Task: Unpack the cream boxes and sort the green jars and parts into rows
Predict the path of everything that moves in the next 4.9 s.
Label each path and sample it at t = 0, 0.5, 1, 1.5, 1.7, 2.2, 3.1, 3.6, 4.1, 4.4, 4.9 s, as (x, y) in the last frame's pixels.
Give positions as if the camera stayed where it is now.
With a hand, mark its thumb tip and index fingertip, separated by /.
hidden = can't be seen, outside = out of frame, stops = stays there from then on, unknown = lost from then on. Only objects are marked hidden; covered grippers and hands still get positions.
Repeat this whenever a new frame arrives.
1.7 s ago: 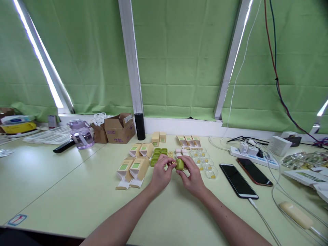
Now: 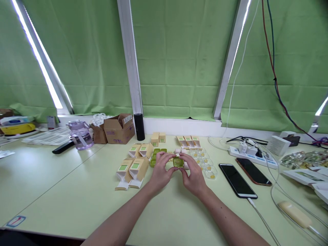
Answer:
small green jar: (178, 163) (178, 165) (179, 166) (179, 163) (179, 163) (176, 160) (163, 150) (163, 150) (164, 152) (162, 149) (164, 151)
small pale yellow plastic clip: hidden hidden hidden (179, 164) (179, 164) (178, 161) (171, 163) stops
left hand: (177, 166)/(177, 156) (176, 168)/(179, 159) (177, 168)/(181, 160) (176, 167)/(179, 158) (176, 167)/(178, 158) (173, 164)/(174, 154) (163, 154)/(159, 147) (163, 152)/(160, 149) (161, 152)/(163, 155) (161, 149)/(160, 154) (161, 173)/(161, 179)
right hand: (183, 167)/(179, 157) (185, 165)/(178, 163) (184, 165)/(179, 166) (184, 165)/(180, 169) (184, 165)/(180, 169) (183, 165)/(179, 168) (174, 163)/(173, 166) (174, 171)/(173, 171) (172, 181)/(172, 184) stops

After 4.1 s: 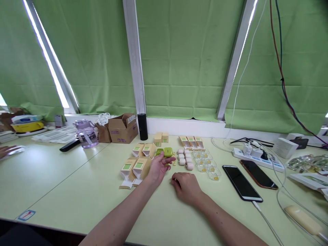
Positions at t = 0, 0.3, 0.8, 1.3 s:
left hand: (164, 152)/(166, 155) (165, 149)/(164, 154) (164, 173)/(164, 179) (165, 174)/(164, 179)

